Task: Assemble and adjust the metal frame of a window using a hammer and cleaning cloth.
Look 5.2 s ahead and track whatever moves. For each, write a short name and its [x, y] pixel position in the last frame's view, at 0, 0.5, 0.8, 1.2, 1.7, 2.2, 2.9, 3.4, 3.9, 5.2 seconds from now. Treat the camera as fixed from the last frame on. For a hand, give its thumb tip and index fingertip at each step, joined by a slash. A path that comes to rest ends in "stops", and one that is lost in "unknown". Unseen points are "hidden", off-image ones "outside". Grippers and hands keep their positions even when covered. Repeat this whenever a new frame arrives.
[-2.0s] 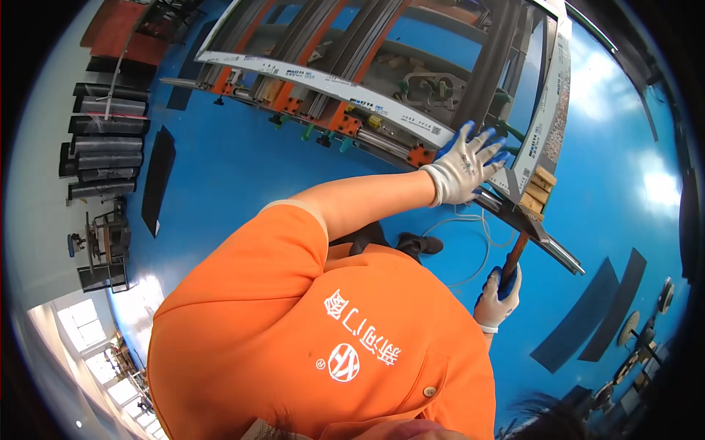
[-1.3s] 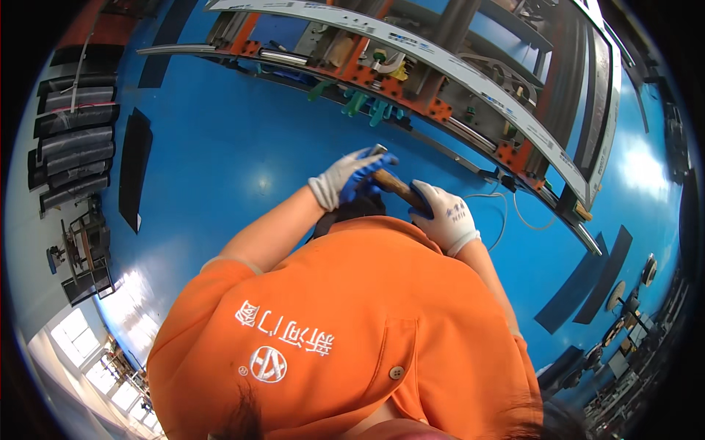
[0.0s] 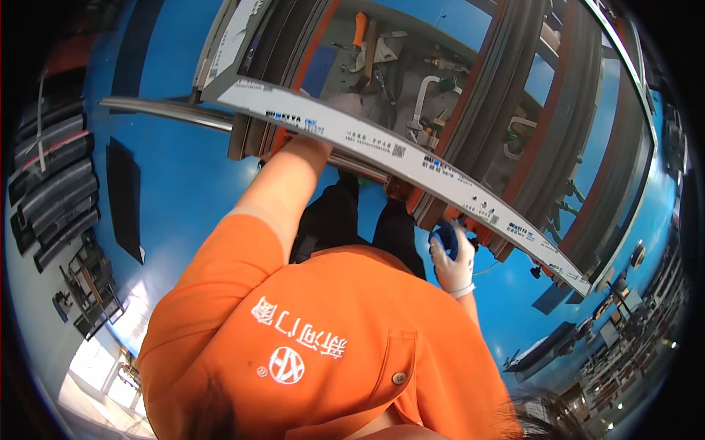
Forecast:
wooden-handled hammer: [343, 155] [319, 112] [319, 112] [319, 112] [319, 112] hidden hidden hidden hidden hidden
small glue tube with white nozzle: hidden hidden hidden hidden hidden [358, 125] [401, 280] [431, 276] [343, 165] [251, 98]
left hand: [358, 102]/[349, 104] [380, 95]/[376, 88] [381, 88]/[379, 80] [377, 88]/[375, 87] [379, 92]/[377, 91] [362, 118]/[351, 101] [385, 268]/[389, 264] [399, 269]/[396, 266] [237, 171]/[244, 151] [215, 136]/[214, 105]
right hand: [435, 244]/[440, 223] [426, 271]/[435, 259] [403, 291]/[409, 283] [396, 298]/[399, 292] [390, 299]/[393, 294] [405, 286]/[408, 277] [400, 286]/[400, 269] [417, 273]/[412, 256] [325, 177]/[329, 137] [246, 105]/[240, 79]

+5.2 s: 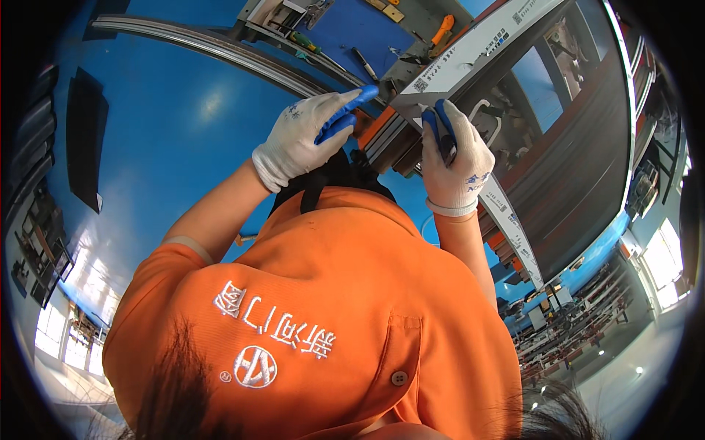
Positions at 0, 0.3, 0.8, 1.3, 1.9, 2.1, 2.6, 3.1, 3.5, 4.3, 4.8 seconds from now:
small glue tube with white nozzle: [443, 134] [461, 142] [488, 164] stops
left hand: [349, 130]/[359, 93] [354, 122]/[380, 98] [357, 123]/[401, 102] [353, 134]/[382, 102] [353, 138]/[369, 94] [388, 134]/[418, 94] [359, 131]/[384, 85] [355, 128]/[378, 93] [340, 117]/[362, 82] [360, 117]/[382, 73] [391, 135]/[426, 95]
right hand: [425, 130]/[436, 105] [439, 132]/[454, 112] [472, 155]/[482, 134] [465, 155]/[475, 132] stops

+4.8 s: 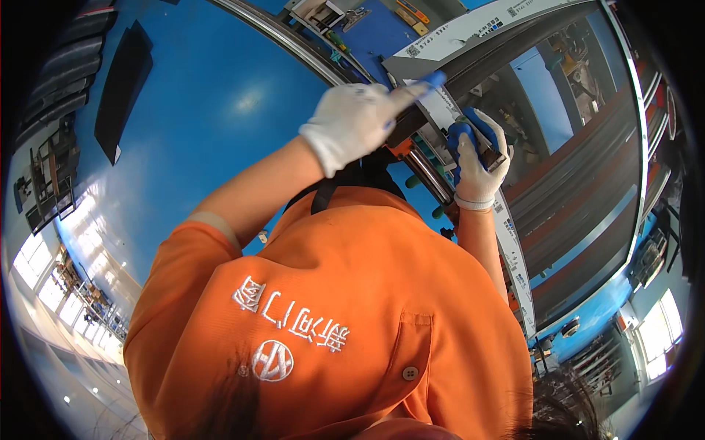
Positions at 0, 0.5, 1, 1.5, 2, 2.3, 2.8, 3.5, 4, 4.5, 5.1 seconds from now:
small glue tube with white nozzle: [483, 148] [483, 148] [482, 148] [482, 147] [480, 141] [482, 157] [505, 192] [510, 228] [513, 224] [530, 217] [500, 272]
left hand: [387, 105]/[421, 67] [367, 92]/[399, 61] [354, 92]/[375, 60] [351, 96]/[381, 60] [318, 85]/[326, 51] [341, 54]/[343, 17] outside unknown
right hand: [460, 140]/[469, 117] [461, 139]/[470, 113] [460, 138]/[470, 112] [461, 141]/[469, 115] [452, 137]/[464, 114] [464, 152]/[475, 129] [497, 185]/[512, 172] [509, 218]/[515, 212] [507, 216]/[520, 209] [527, 205]/[540, 191] [497, 263]/[507, 245]

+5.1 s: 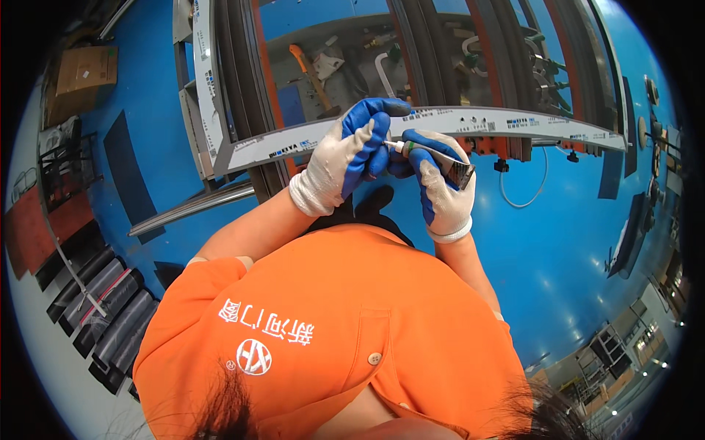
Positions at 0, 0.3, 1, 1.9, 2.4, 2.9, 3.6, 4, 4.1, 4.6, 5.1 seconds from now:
wooden-handled hammer: hidden hidden hidden hidden [289, 136] [182, 43] outside outside outside outside outside
small glue tube with white nozzle: [438, 162] [451, 207] [440, 208] hidden hidden hidden hidden hidden hidden hidden hidden
left hand: [380, 116]/[403, 111] [414, 182]/[421, 162] [246, 184]/[240, 173] [304, 137]/[319, 132] [294, 134]/[293, 125] [200, 111]/[193, 82] outside outside outside outside outside
right hand: [420, 160]/[415, 134] [436, 199]/[429, 182] [426, 205]/[420, 202] [354, 188]/[355, 182] [360, 205]/[366, 198] [211, 85]/[216, 58] outside outside outside outside outside

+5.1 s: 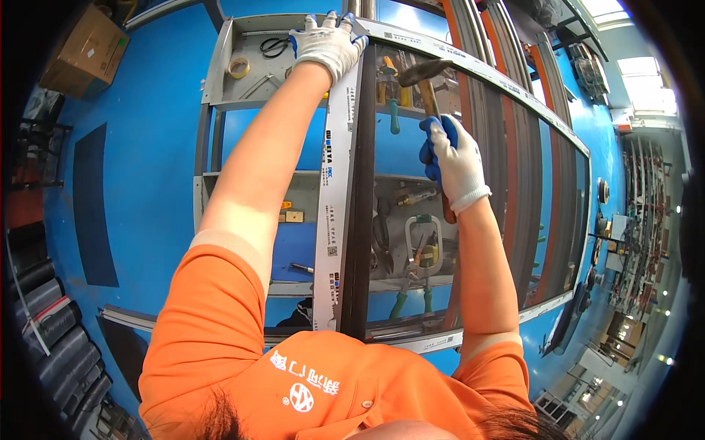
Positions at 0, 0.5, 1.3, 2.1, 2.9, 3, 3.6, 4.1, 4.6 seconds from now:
wooden-handled hammer: [432, 115] [443, 113] [384, 40] [411, 73] [465, 300] [461, 311] [453, 363] [487, 392] [518, 363]
left hand: [362, 39]/[347, 18] [375, 51]/[359, 27] [372, 64]/[342, 52] [375, 54]/[341, 31] [377, 86]/[364, 53] [363, 123]/[340, 79] [308, 226]/[278, 221] [457, 289]/[458, 269] [529, 296]/[543, 284]
right hand: [434, 126]/[427, 131] [444, 121]/[436, 123] [380, 41]/[384, 51] [409, 77]/[402, 88] [463, 306]/[451, 301] [459, 318]/[448, 311] [451, 376]/[446, 369] [478, 396]/[477, 395] [512, 370]/[511, 369]

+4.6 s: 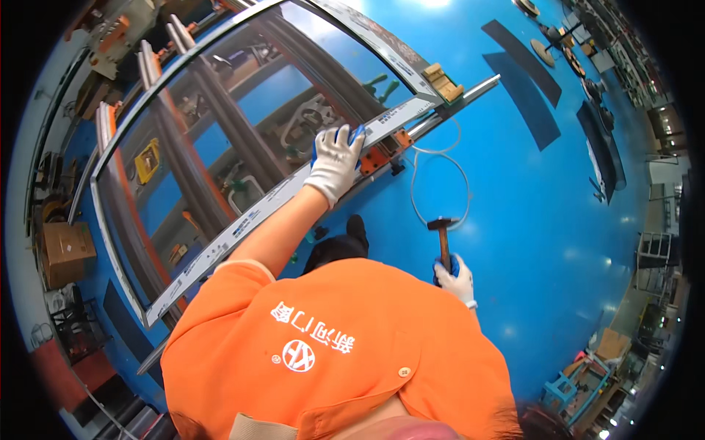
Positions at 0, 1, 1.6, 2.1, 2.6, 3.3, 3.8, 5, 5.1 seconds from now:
wooden-handled hammer: [445, 250] [446, 90] [436, 66] [399, 53] outside outside outside [443, 206] [423, 214]
left hand: [352, 159]/[356, 130] [329, 29]/[304, 22] [309, 14]/[292, 6] [310, 13]/[299, 2] [325, 20]/[311, 12] [325, 21]/[316, 13] [320, 15]/[301, 8] [262, 222]/[252, 208] [265, 268]/[254, 256]
right hand: [437, 266]/[440, 264] [447, 100]/[443, 98] [437, 75]/[433, 73] [407, 60]/[406, 55] outside/[347, 6] outside/[319, 1] [361, 5]/[361, 9] [468, 215]/[466, 212] [447, 225]/[446, 222]

